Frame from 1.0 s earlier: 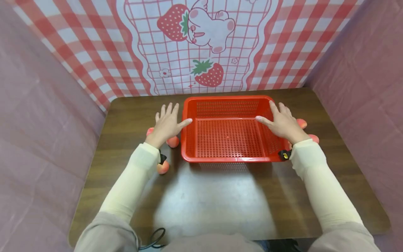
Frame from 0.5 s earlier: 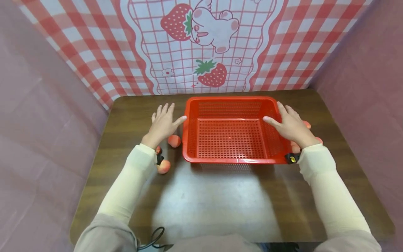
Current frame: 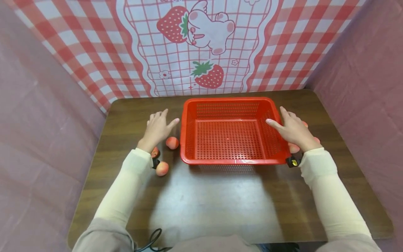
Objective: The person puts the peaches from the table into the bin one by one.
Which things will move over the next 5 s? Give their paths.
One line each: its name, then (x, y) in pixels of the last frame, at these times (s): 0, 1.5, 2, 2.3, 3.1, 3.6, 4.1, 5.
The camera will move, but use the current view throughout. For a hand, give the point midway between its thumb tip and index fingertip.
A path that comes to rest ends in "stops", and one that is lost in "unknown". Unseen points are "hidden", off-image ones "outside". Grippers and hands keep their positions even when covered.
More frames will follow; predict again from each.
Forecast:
pink peach: (172, 143) (172, 143) (172, 143) (173, 143) (174, 144) (173, 142) (171, 134) (171, 122)
left hand: (177, 114) (178, 136) (178, 138) (178, 139) (178, 142) (178, 141) (177, 133) (175, 120)
right hand: (277, 113) (282, 126) (281, 131) stops

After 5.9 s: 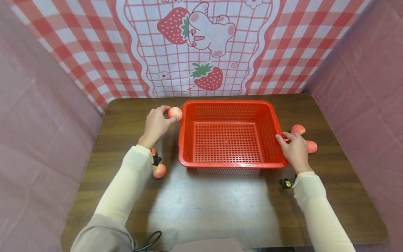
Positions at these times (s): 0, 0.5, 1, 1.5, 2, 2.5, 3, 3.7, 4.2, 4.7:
pink peach: (175, 113) (182, 110) (189, 108) (195, 104) (202, 102) (205, 106) (208, 113) (206, 124) stops
left hand: (179, 113) (186, 109) (193, 107) (200, 103) (206, 101) (209, 106) (212, 112) (208, 122) stops

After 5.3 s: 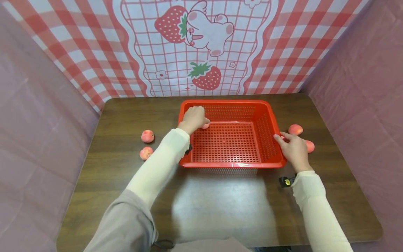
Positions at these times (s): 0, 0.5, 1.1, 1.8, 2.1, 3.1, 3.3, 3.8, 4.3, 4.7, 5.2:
left hand: (208, 122) (211, 114) (207, 113) (205, 112) (202, 112) (185, 112) (181, 114) (171, 117) (162, 119) (158, 124) (155, 128)

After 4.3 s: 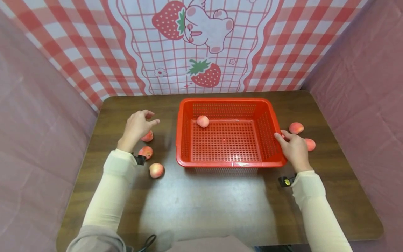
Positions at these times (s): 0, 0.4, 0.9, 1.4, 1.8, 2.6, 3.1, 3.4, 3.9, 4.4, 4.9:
pink peach: (147, 136) (147, 136) (147, 136) (147, 135) (148, 136) (148, 136) (147, 137) (147, 135) (148, 136) (147, 135) (148, 125)
left hand: (161, 117) (157, 123) (154, 127) (151, 130) (151, 133) (152, 134) (151, 134) (151, 133) (151, 134) (152, 133) (151, 123)

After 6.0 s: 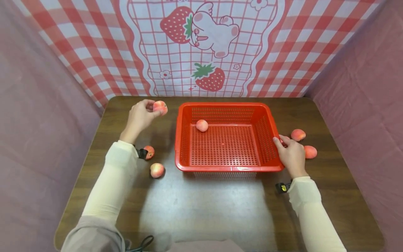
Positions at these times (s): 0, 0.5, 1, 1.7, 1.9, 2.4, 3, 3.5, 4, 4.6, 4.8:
pink peach: (160, 109) (165, 104) (172, 100) (179, 98) (181, 98) (187, 97) (195, 97) (200, 99) (204, 103) (208, 107) (209, 109)
left hand: (163, 108) (169, 104) (176, 100) (183, 98) (184, 97) (191, 97) (198, 98) (204, 100) (208, 104) (212, 107) (213, 109)

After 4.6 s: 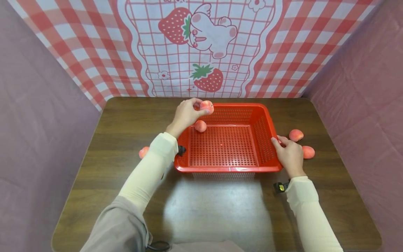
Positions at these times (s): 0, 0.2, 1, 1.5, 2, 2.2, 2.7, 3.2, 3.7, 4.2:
pink peach: (207, 108) (208, 110) (210, 117) (211, 119) (212, 120) (213, 122) (213, 125) stops
left hand: (210, 107) (212, 109) (214, 116) (214, 118) (216, 120) (217, 122) (216, 125) (215, 126) (216, 124) (215, 115)

